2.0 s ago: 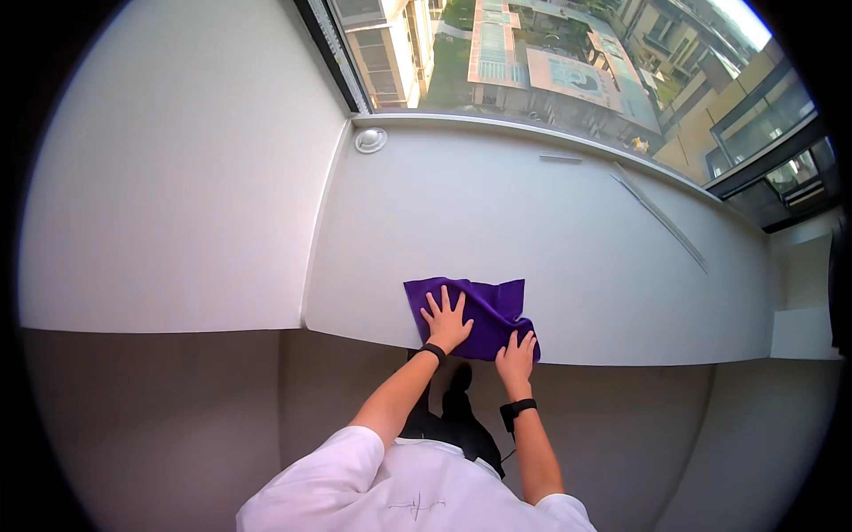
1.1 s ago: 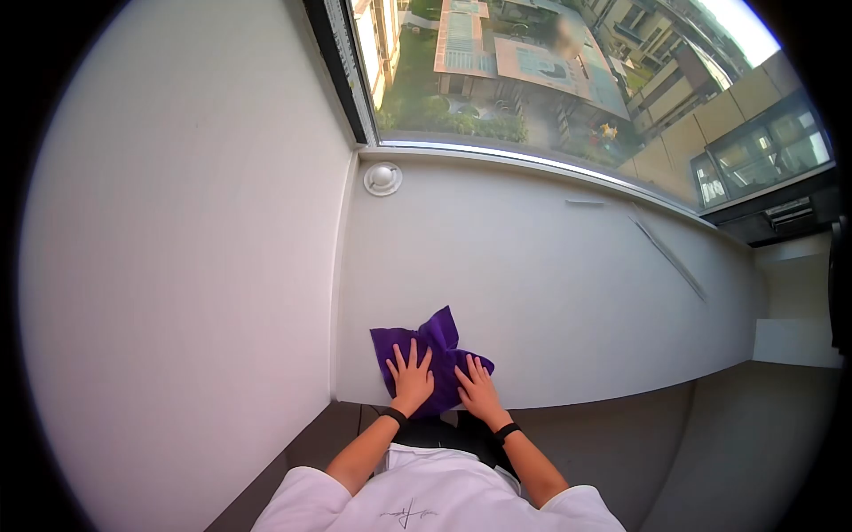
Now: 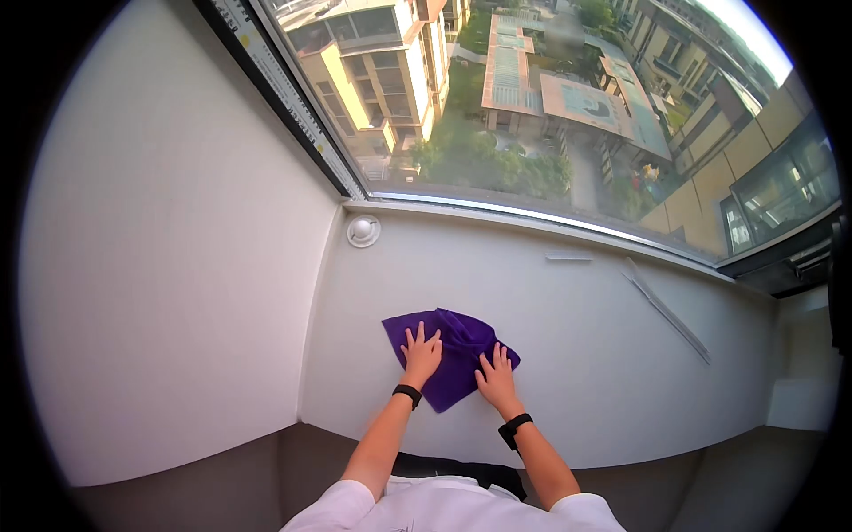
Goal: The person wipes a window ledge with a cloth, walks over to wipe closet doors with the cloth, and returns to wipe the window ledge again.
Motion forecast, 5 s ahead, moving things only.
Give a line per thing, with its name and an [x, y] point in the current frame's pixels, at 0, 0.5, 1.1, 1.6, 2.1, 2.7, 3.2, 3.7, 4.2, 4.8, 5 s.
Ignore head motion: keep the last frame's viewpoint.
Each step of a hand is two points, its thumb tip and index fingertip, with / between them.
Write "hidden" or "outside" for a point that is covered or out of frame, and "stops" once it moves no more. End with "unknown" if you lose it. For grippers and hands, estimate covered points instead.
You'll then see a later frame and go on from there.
purple cloth: [450, 352] [409, 294] [416, 411] [468, 406] [419, 387] [366, 422] [370, 420] [410, 432] [384, 426] [392, 408] [448, 419]
left hand: [440, 345]/[439, 334] [393, 291]/[387, 280] [407, 426]/[400, 409] [466, 425]/[466, 411] [396, 396]/[391, 372] [355, 440]/[337, 423] [363, 434]/[358, 428] [390, 438]/[395, 425] [383, 424]/[391, 412] [403, 425]/[383, 413] [447, 437]/[436, 417]
right hand: [476, 375]/[480, 356] [448, 306]/[448, 286] [458, 420]/[448, 402] [481, 443]/[481, 425] [452, 417]/[452, 397] [411, 455]/[393, 444] [414, 448]/[393, 435] [440, 441]/[418, 433] [395, 450]/[375, 442] [440, 430]/[430, 413] [493, 446]/[485, 431]

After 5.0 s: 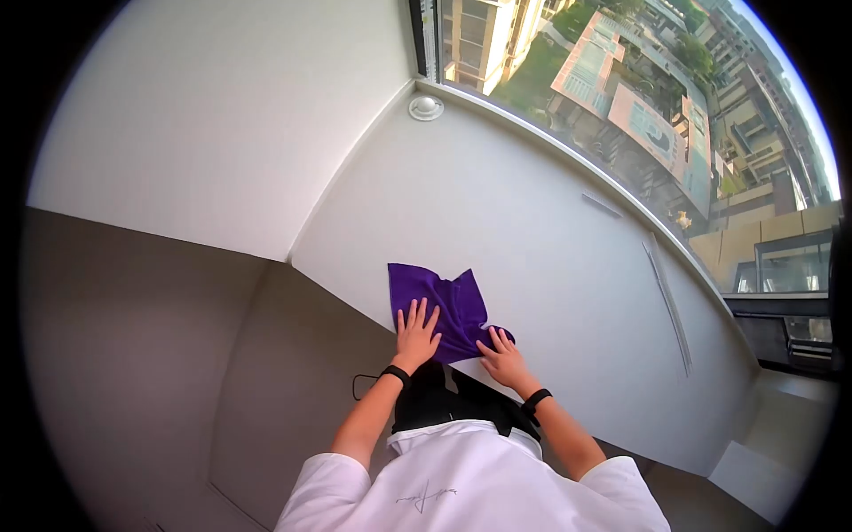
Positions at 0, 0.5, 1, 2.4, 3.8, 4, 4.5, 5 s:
purple cloth: [445, 310] [468, 302] [409, 239] [593, 397] [634, 415] [635, 414] [642, 421] [648, 428]
left hand: [436, 331]/[433, 304] [463, 321]/[469, 298] [387, 257]/[386, 238] [576, 407]/[590, 408] [616, 429]/[636, 428] [617, 429]/[638, 428] [624, 429]/[645, 432] [631, 435]/[651, 431]
right hand: [480, 358]/[477, 339] [472, 348]/[477, 327] [433, 281]/[443, 262] [575, 409]/[574, 397] [618, 434]/[616, 419] [619, 430]/[617, 417] [628, 438]/[625, 423] [643, 451]/[639, 434]

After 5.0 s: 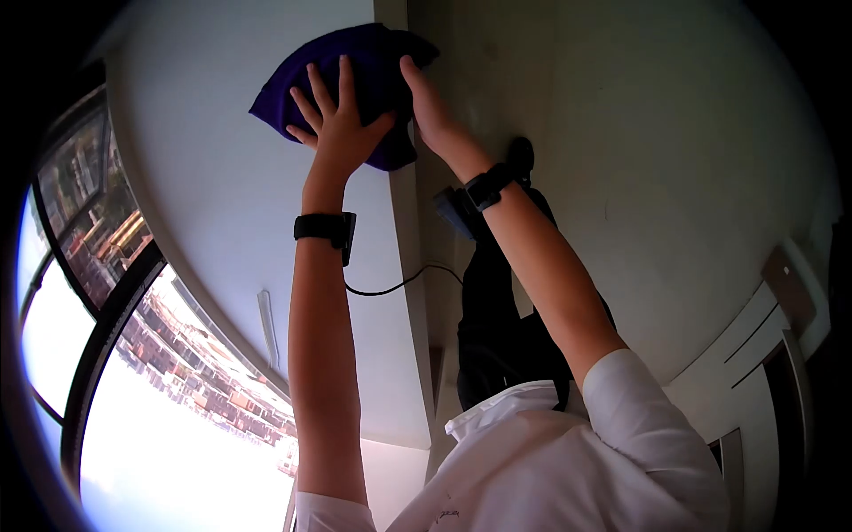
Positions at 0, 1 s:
purple cloth: [346, 93] [337, 73]
left hand: [393, 117]/[349, 59] [383, 74]/[336, 47]
right hand: [405, 56]/[385, 66] [388, 55]/[396, 48]

